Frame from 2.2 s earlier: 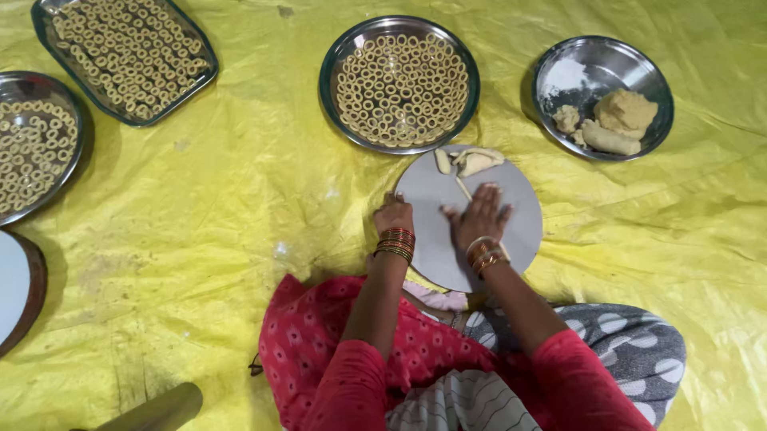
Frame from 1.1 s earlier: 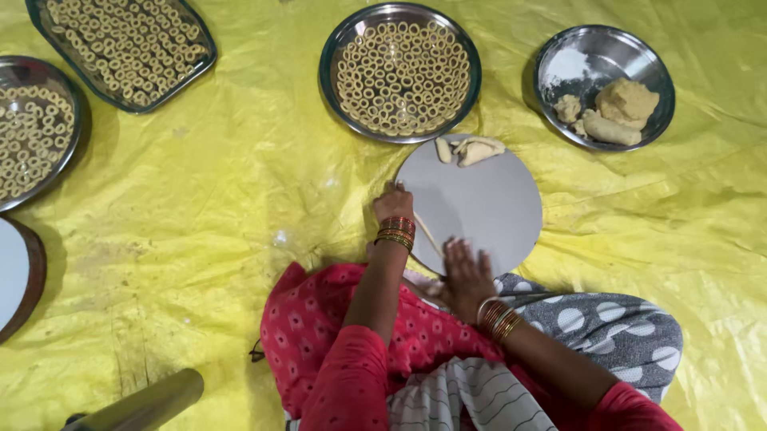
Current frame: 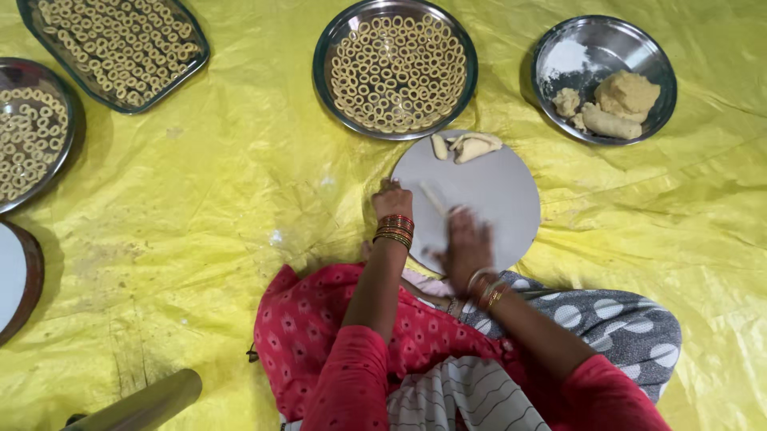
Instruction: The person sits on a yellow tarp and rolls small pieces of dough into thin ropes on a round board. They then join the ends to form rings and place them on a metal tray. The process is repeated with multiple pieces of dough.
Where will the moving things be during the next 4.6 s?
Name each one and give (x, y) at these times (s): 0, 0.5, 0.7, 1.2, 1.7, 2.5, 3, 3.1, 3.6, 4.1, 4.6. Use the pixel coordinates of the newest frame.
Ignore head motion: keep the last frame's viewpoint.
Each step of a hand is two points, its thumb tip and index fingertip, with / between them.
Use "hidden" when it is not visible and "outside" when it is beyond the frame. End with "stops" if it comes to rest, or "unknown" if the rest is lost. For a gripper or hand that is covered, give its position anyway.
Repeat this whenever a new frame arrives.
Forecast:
thin dough rope: (445, 211) (463, 204) (438, 217) (474, 205) (476, 204) (476, 199) (466, 213) (465, 212) (471, 199) (477, 201) (473, 229)
left hand: (397, 198)/(397, 197) (397, 199)/(397, 197) (397, 194)/(395, 189) (397, 197)/(394, 188) (398, 197)/(396, 191) (398, 198)/(396, 194) (397, 200)/(394, 192) (396, 198)/(393, 192) (382, 201)/(383, 187) stops
right hand: (430, 251)/(457, 206) (439, 233)/(477, 198) (424, 259)/(449, 214) (484, 221)/(525, 194) (448, 244)/(492, 214) (449, 242)/(487, 209) (476, 250)/(492, 230) (478, 248)/(495, 234) (529, 221)/(535, 207) (412, 197)/(446, 161) (404, 251)/(426, 209)

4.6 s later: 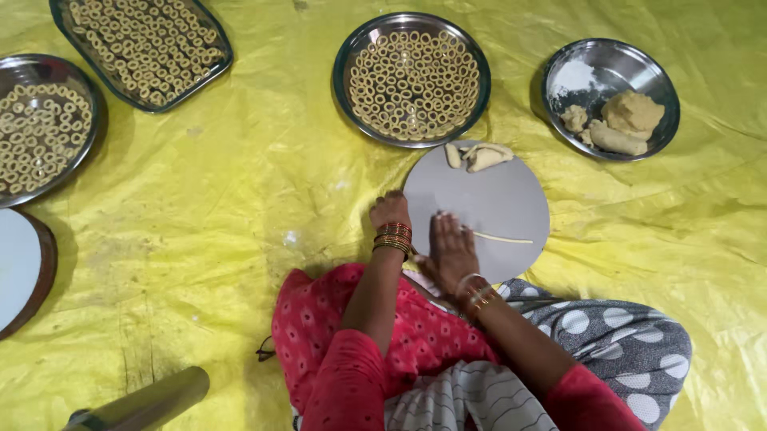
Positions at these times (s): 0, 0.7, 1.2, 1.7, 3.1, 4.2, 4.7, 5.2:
thin dough rope: (484, 236) (485, 213) (485, 215) (475, 241) (484, 250) (484, 222) (486, 204) (486, 206)
left hand: (398, 205)/(395, 197) (400, 210)/(398, 210) stops
right hand: (416, 254)/(439, 215) (415, 212)/(445, 181) (414, 215)/(444, 184) (424, 280)/(452, 241) (429, 269)/(457, 229) (474, 236)/(512, 213) (443, 208)/(478, 184) (443, 210)/(476, 186)

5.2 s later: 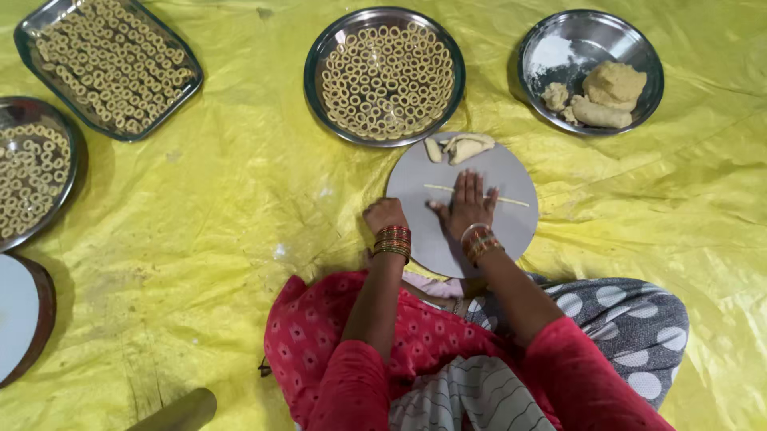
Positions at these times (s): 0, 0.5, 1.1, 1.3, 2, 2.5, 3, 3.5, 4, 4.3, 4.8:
thin dough rope: (477, 194) (470, 223) (474, 217) (481, 199) (477, 221) (479, 218) (482, 215) (487, 212) (485, 207) (478, 233) (476, 235)
left hand: (388, 209)/(387, 210) (388, 212)/(388, 214) (385, 215)/(386, 215) (383, 208)/(381, 208) (383, 202)/(377, 192) (386, 207)/(378, 190) (384, 207)/(374, 186) (382, 206)/(373, 186) (381, 207)/(372, 192) stops
right hand: (433, 204)/(464, 176) (434, 247)/(464, 216) (441, 236)/(471, 205) (451, 201)/(486, 173) (447, 239)/(484, 213) (460, 235)/(494, 207) (469, 224)/(504, 194) (475, 221)/(513, 193) (474, 215)/(516, 192) (466, 251)/(505, 225) (472, 257)/(508, 230)

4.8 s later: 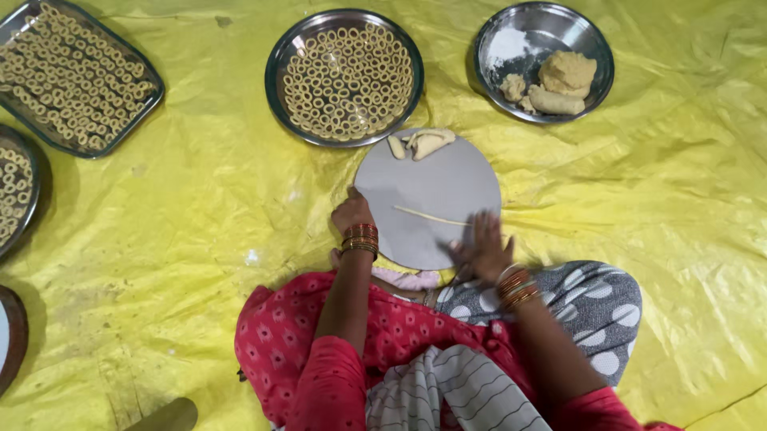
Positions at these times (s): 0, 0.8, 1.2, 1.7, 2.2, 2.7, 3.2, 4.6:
thin dough rope: (447, 221) (450, 222) (439, 217) (434, 213) (436, 212) (441, 207) (451, 209) (445, 216)
left hand: (355, 204)/(348, 192) (398, 219)/(404, 200) (400, 208)/(401, 210) (411, 201)/(410, 194) (425, 206)/(428, 196) (437, 200)/(432, 184) (445, 200)/(451, 183) (431, 200)/(424, 188)
right hand: (444, 243)/(478, 214) (500, 189)/(497, 179) (456, 222)/(454, 198) (439, 226)/(438, 206) (438, 221)/(431, 210) (444, 210)/(435, 210) (453, 203)/(441, 210) (465, 205)/(455, 191)

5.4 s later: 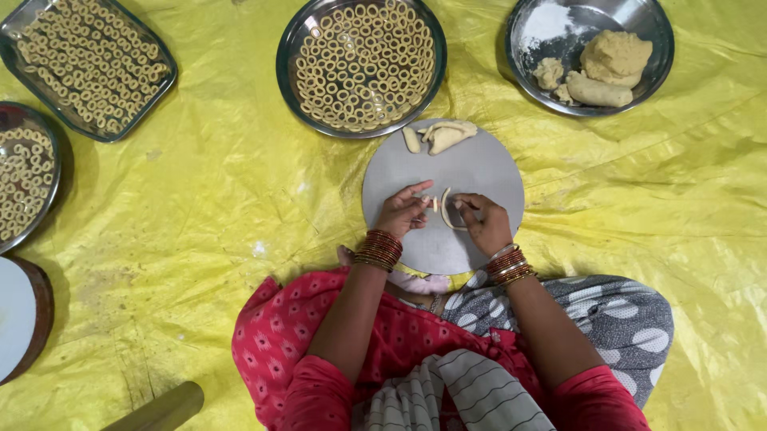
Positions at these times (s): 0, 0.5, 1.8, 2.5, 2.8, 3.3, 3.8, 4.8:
thin dough rope: (448, 221) (446, 220) hidden (451, 211) (466, 224) (453, 203) (431, 211) (414, 188)
small dough ring: (435, 205) (388, 156) (392, 146) stops
left hand: (427, 201)/(430, 185) (385, 164)/(385, 126) (476, 186)/(444, 140) (438, 174)/(419, 145) (456, 192)/(442, 182) (413, 190)/(406, 183) (384, 250)/(373, 212) (389, 250)/(372, 241)
right hand: (462, 206)/(459, 196) (458, 206)/(454, 195) (514, 211)/(465, 232) (467, 232)/(444, 228) (502, 232)/(501, 212) (491, 217)/(489, 213) (428, 242)/(445, 199) (402, 202)/(440, 164)

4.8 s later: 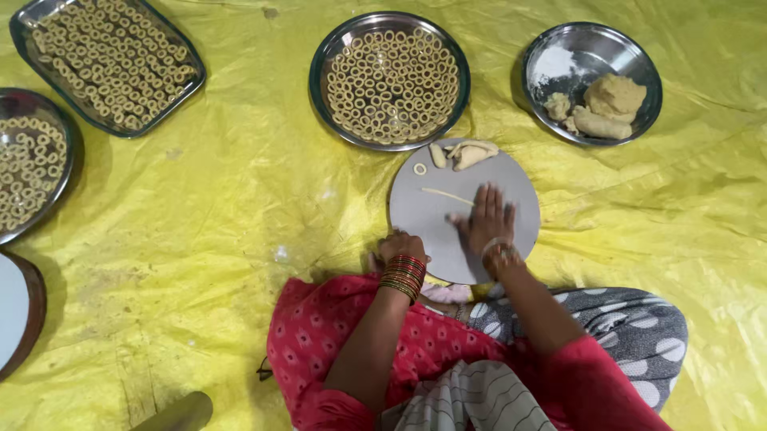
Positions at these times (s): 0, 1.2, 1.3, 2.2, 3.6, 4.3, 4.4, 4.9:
thin dough rope: (465, 200) (468, 224) (476, 213) (469, 227) (470, 223) (474, 211) (470, 225) (481, 201)
left hand: (430, 260)/(410, 252) (412, 249)/(409, 247) (412, 247)/(408, 246) (411, 245)/(409, 245) (416, 250)/(413, 245) stops
right hand: (450, 213)/(484, 182) (465, 254)/(500, 229) (473, 231)/(511, 205) (479, 268)/(505, 236) (453, 242)/(484, 205) (454, 227)/(490, 197) (454, 251)/(485, 216) (524, 156)/(523, 160)

